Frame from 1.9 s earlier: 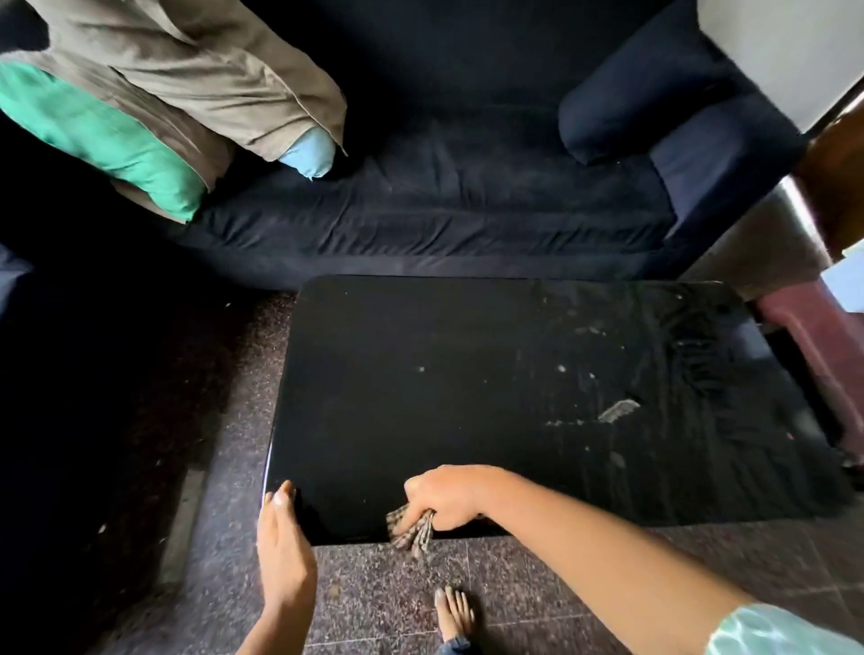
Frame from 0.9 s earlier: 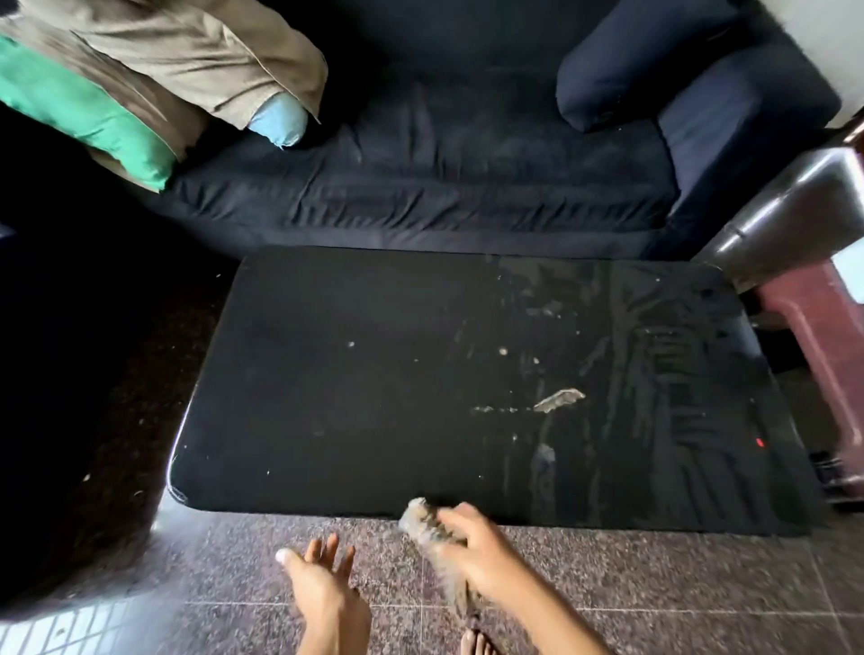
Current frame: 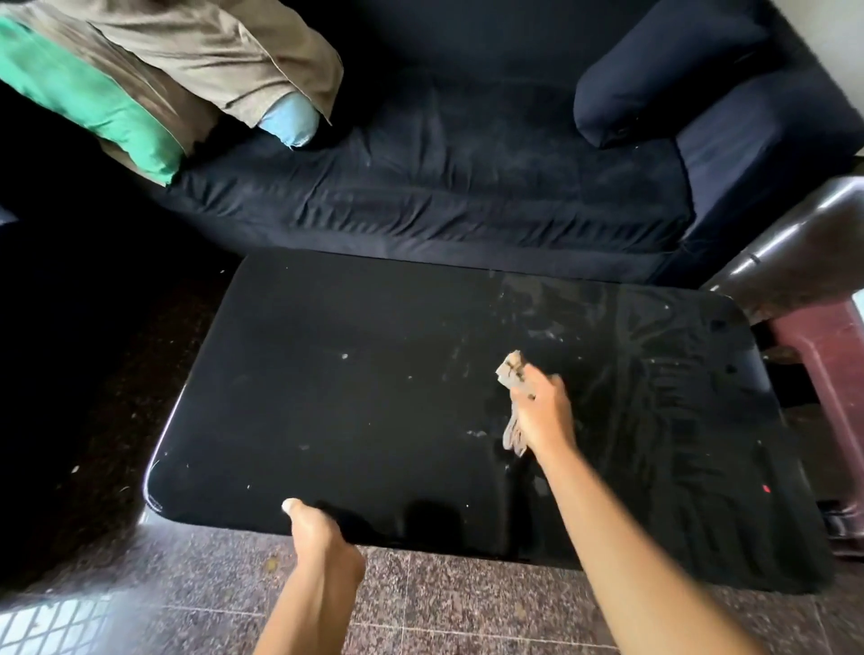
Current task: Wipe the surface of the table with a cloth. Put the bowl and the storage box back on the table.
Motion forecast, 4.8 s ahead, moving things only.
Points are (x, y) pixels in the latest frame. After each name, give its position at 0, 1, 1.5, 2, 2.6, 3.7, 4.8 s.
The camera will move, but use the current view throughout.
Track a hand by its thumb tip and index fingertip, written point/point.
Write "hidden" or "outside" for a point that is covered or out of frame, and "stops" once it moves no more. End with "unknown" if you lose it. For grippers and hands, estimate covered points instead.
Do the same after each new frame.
checkered cloth: (514, 389) (510, 322) (222, 446) (412, 422) (530, 291) outside outside
left hand: (296, 493)/(328, 488) (276, 510)/(320, 494) unknown
right hand: (519, 387)/(516, 368) (519, 329)/(516, 313) (249, 448)/(225, 436) (412, 412)/(415, 385) (542, 304)/(552, 284) outside outside

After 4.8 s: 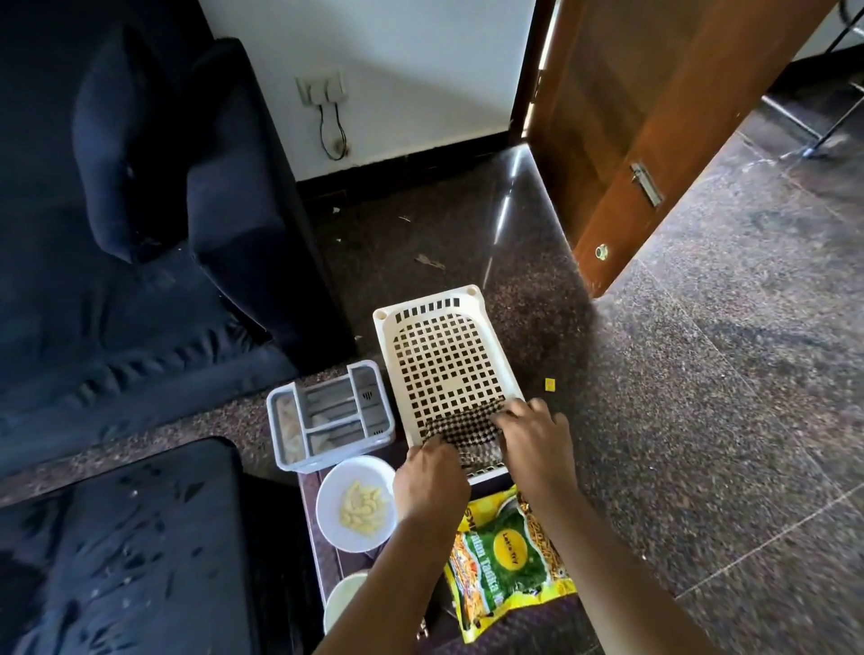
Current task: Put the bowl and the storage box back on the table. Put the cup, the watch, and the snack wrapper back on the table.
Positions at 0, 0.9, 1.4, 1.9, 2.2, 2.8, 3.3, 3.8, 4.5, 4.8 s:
white compartment storage box: (331, 416) (349, 410) (203, 427) outside outside outside outside outside outside outside
white bowl with food: (358, 504) (364, 500) (314, 481) outside outside outside outside stops
pale green cup: (344, 601) (344, 601) (344, 601) (344, 601) (344, 601) (344, 601) (344, 601) (344, 601) (282, 639) outside
gold wristwatch: hidden (419, 583) (419, 583) (419, 583) (419, 583) (419, 583) (419, 583) (419, 583) (401, 558) (294, 587)
left hand: (443, 458)/(449, 451) (311, 473)/(288, 373) (117, 543)/(72, 424) outside outside outside outside outside/(278, 598) outside/(260, 613) outside
right hand: (515, 431)/(499, 419) (390, 464)/(382, 449) (335, 456)/(329, 436) outside outside outside outside (378, 598)/(373, 570) (383, 601)/(400, 578) (267, 648)/(265, 646)

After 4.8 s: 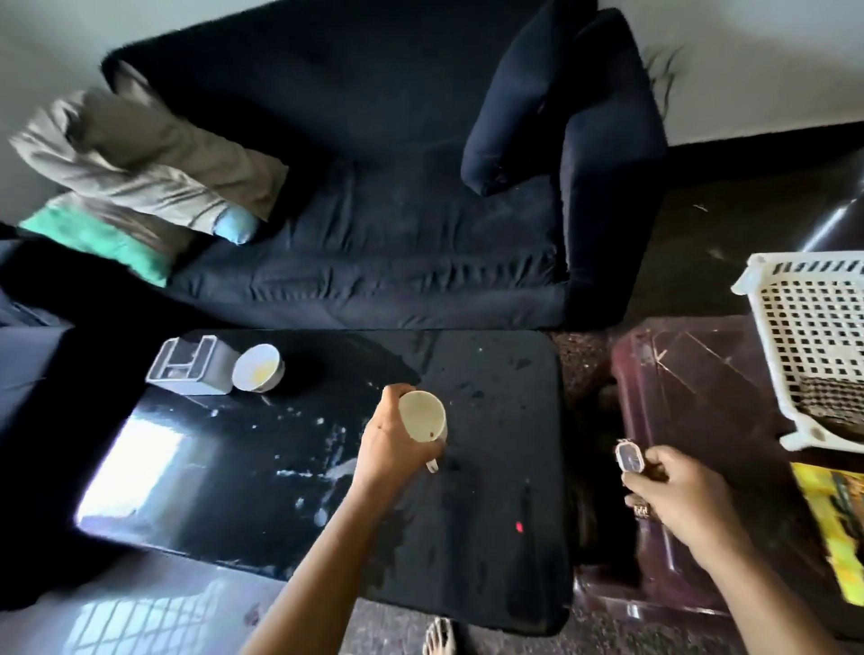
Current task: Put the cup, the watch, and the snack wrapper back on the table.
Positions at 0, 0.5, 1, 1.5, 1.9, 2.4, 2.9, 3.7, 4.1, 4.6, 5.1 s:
pale green cup: (421, 419) (310, 394) stops
gold wristwatch: (630, 459) (439, 389) (386, 378) (402, 366) (407, 347) (428, 376) (447, 375) stops
green snack packet: outside outside outside outside outside outside outside outside outside outside (848, 526)
yellow Zoff soya chunks packet: (834, 524) (834, 524) (834, 524) (834, 524) (834, 524) (834, 524) (834, 524) (834, 524) (834, 524) (834, 524) (825, 548)
left hand: (443, 444)/(415, 394) (316, 408)/(303, 376) (346, 397)/(332, 334) (402, 380)/(402, 359) (389, 358)/(397, 343) (409, 378)/(412, 379) (410, 373)/(413, 369) (408, 368)/(391, 365) (473, 376)/(470, 373) outside/(850, 592) outside/(783, 522)
right hand: (626, 484)/(630, 480) (427, 404)/(429, 400) (380, 389)/(378, 383) (401, 370)/(399, 361) (405, 354)/(401, 350) (438, 374)/(444, 372) (487, 378)/(477, 369) (497, 378)/(498, 369) (567, 381)/(574, 371) outside outside

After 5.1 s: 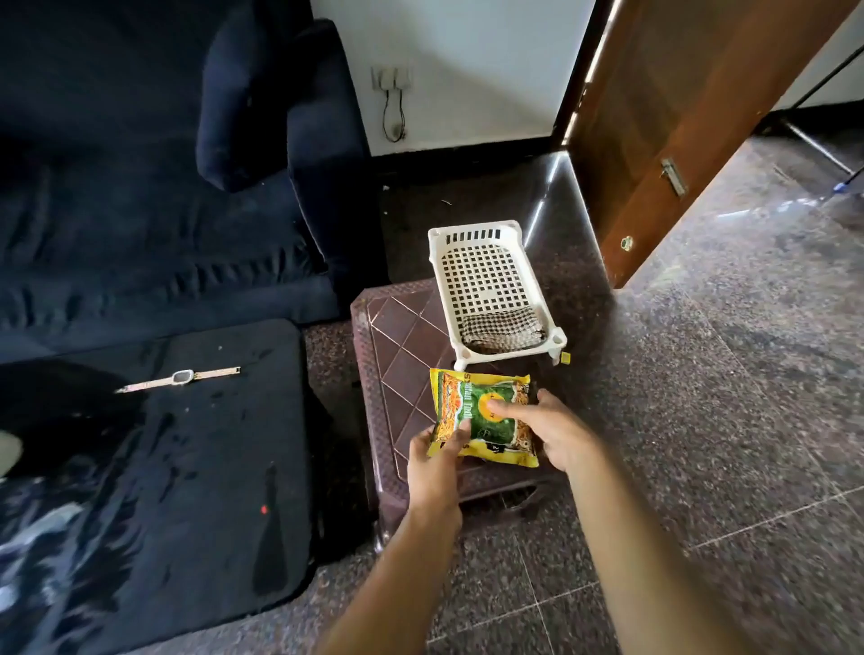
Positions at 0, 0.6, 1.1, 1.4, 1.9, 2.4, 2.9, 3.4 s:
green snack packet: (483, 413) (179, 455) (100, 474) (81, 521) (78, 543) (24, 583) (77, 523) (84, 524)
yellow Zoff soya chunks packet: (483, 435) (189, 471) outside outside outside (63, 512) (221, 506) (208, 496)
left hand: (473, 416)/(446, 424) (155, 471)/(154, 453) outside outside outside outside/(3, 500) (104, 533)/(96, 490) (105, 534)/(109, 500)
right hand: (483, 406)/(507, 396) (187, 453)/(219, 450) (79, 461)/(168, 421) (56, 512)/(88, 487) (60, 566)/(60, 490) (45, 475)/(65, 475) (211, 506)/(252, 451) (163, 522)/(204, 477)

